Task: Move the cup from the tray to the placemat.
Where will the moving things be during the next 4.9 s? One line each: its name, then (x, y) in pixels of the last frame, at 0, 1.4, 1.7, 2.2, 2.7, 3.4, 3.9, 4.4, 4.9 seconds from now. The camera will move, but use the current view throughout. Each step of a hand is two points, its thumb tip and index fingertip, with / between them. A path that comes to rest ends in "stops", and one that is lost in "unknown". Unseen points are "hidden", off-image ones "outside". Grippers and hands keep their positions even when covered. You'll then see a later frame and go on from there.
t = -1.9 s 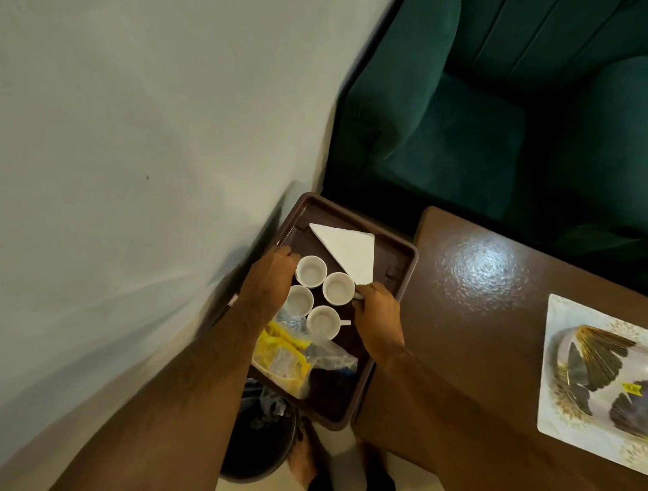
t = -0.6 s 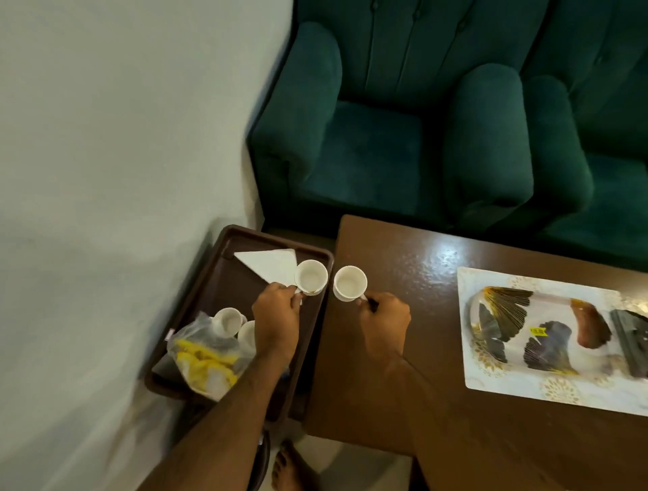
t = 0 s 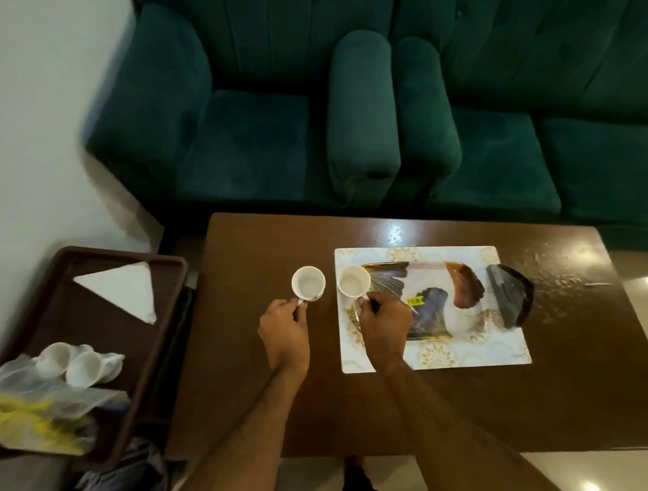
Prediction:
small white cup: (308, 283) (412, 302) (410, 305) (410, 309) (410, 309) (386, 313) stops
small white cup: (353, 282) (450, 303) (449, 304) (448, 307) (448, 309) (441, 311) (435, 312) stops
left hand: (301, 305)/(301, 306) (416, 323)/(408, 318) (415, 327)/(410, 325) (415, 330)/(411, 330) (416, 328)/(411, 331) (332, 324)/(304, 309) (212, 347)/(181, 330) (53, 362)/(39, 351) (43, 355)/(55, 340)
right hand: (364, 299)/(364, 295) (453, 322)/(450, 326) (449, 325)/(449, 323) (446, 328)/(448, 326) (446, 329)/(448, 327) (371, 307)/(382, 282) (253, 316)/(264, 281) (117, 359)/(118, 329) (122, 360)/(115, 356)

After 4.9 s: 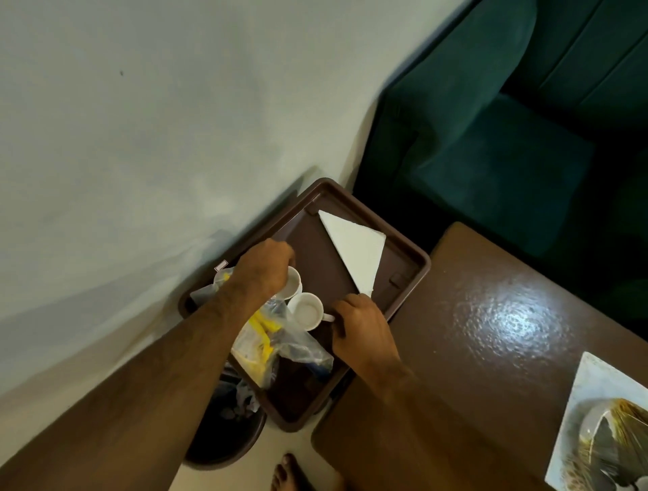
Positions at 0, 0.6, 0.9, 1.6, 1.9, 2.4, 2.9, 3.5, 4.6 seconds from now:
small white cup: (290, 282) (296, 270) (299, 269) (315, 259) (314, 258) (308, 253) (366, 269) (603, 365) outside
small white cup: (306, 311) (317, 305) (328, 298) (337, 286) (337, 285) (341, 280) (413, 286) outside outside
left hand: (278, 270)/(288, 261) (293, 260)/(296, 252) (288, 256)/(303, 249) (288, 260)/(293, 261) (307, 273)/(299, 276) (304, 267)/(303, 285) (360, 284)/(358, 307) (576, 378)/(568, 388) outside
right hand: (337, 325)/(331, 314) (342, 300)/(339, 297) (349, 292)/(345, 283) (356, 292)/(357, 279) (354, 302)/(355, 295) (346, 300)/(349, 294) (402, 305)/(405, 301) (631, 400)/(631, 395) outside

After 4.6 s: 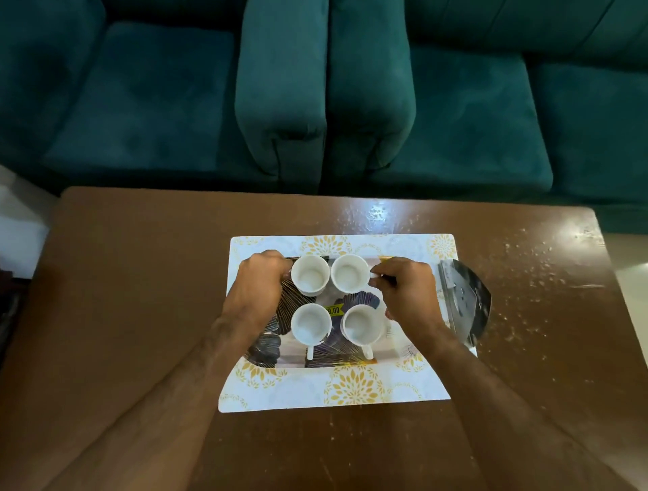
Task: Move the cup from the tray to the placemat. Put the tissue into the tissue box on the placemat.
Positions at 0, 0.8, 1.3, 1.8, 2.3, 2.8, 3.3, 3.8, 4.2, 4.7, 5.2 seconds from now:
left hand: (285, 278)/(285, 286) (292, 256)/(293, 252) (294, 277)/(306, 263) (300, 277)/(310, 262) (298, 275)/(306, 262) (292, 284)/(295, 289) (302, 309)/(299, 302) (303, 309)/(300, 302) (292, 301)/(288, 301) (153, 325)/(134, 289) outside
right hand: (377, 280)/(373, 274) (386, 261)/(379, 247) (374, 285)/(364, 282) (376, 278)/(373, 289) (370, 272)/(357, 260) (373, 276)/(385, 269) (373, 316)/(370, 309) (372, 321)/(369, 313) (368, 300)/(388, 292) (197, 306)/(228, 257) outside

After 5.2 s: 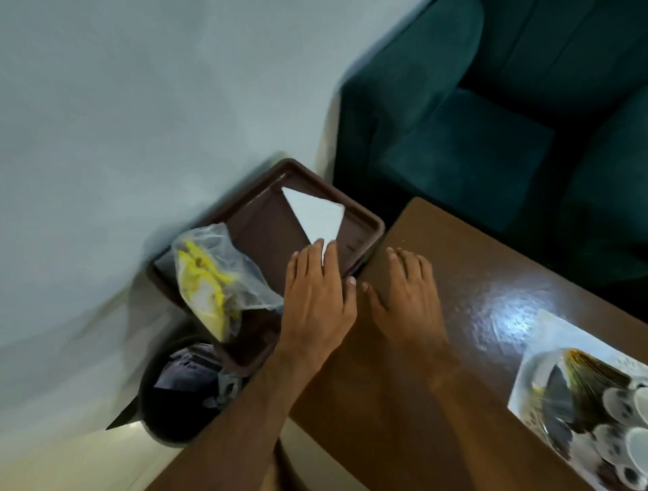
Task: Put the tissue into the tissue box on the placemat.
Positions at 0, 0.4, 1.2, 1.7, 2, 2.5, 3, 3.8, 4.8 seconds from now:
folded white tissue: (316, 215) (311, 212) (312, 208) (310, 223) (314, 222) (361, 210) (520, 289) outside outside
left hand: (350, 276)/(329, 244) (301, 228)/(288, 214) (293, 220)/(282, 203) (284, 224)/(295, 202) (293, 218)/(300, 205) (340, 208)/(351, 193) (499, 277)/(514, 274) outside outside
right hand: (365, 284)/(391, 251) (318, 222)/(334, 209) (313, 221)/(343, 188) (312, 238)/(322, 206) (315, 237)/(322, 218) (362, 229)/(375, 207) (514, 311)/(538, 291) outside outside

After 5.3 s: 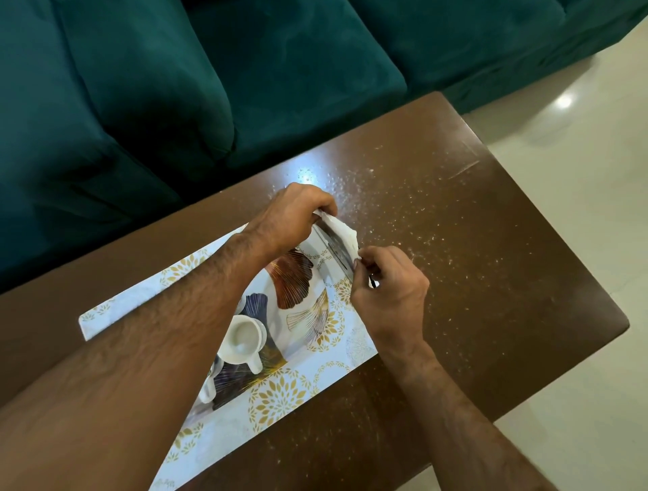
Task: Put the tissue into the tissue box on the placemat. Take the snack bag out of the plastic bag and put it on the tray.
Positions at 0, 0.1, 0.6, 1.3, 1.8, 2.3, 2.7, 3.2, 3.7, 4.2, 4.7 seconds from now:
folded white tissue: (343, 237) (343, 238) (346, 245) (345, 249) (345, 249) (312, 255) (312, 255) hidden hidden hidden hidden
left hand: (314, 216)/(330, 210) (310, 215)/(328, 209) (295, 233)/(333, 208) (302, 239)/(331, 226) (310, 237)/(331, 214) (270, 245)/(259, 204) (98, 314)/(71, 267) outside outside outside outside
right hand: (364, 261)/(363, 255) (365, 263)/(364, 257) (360, 264)/(364, 255) (344, 277)/(354, 254) (345, 279)/(354, 255) (296, 252)/(336, 214) (121, 309)/(144, 253) outside outside outside outside

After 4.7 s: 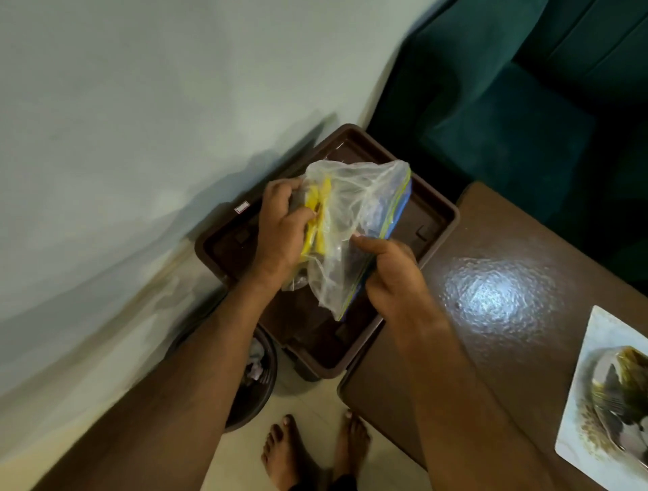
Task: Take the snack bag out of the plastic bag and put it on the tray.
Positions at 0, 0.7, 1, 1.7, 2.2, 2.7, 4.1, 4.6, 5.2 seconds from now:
clear zip plastic bag: (346, 225) (338, 228) (361, 225) (378, 224) (358, 234) (336, 193) (345, 193) (340, 161) (341, 153)
yellow snack bag: (315, 221) (289, 219) (298, 222) (319, 229) (332, 234) (333, 192) (354, 230) (352, 211) (360, 211)
left hand: (313, 214)/(310, 189) (363, 184)/(362, 193) (359, 171)/(360, 176) (367, 147)/(388, 167) (312, 227)/(300, 237) (351, 143)/(323, 151) (334, 180)/(362, 173) (317, 145)/(325, 154) (342, 162)/(344, 154)
right hand: (350, 239)/(351, 231) (381, 217)/(381, 207) (437, 224)/(444, 215) (376, 218)/(370, 203) (396, 199)/(373, 213) (383, 214)/(392, 219) (390, 204)/(396, 181) (412, 168)/(420, 152) (414, 162)/(419, 151)

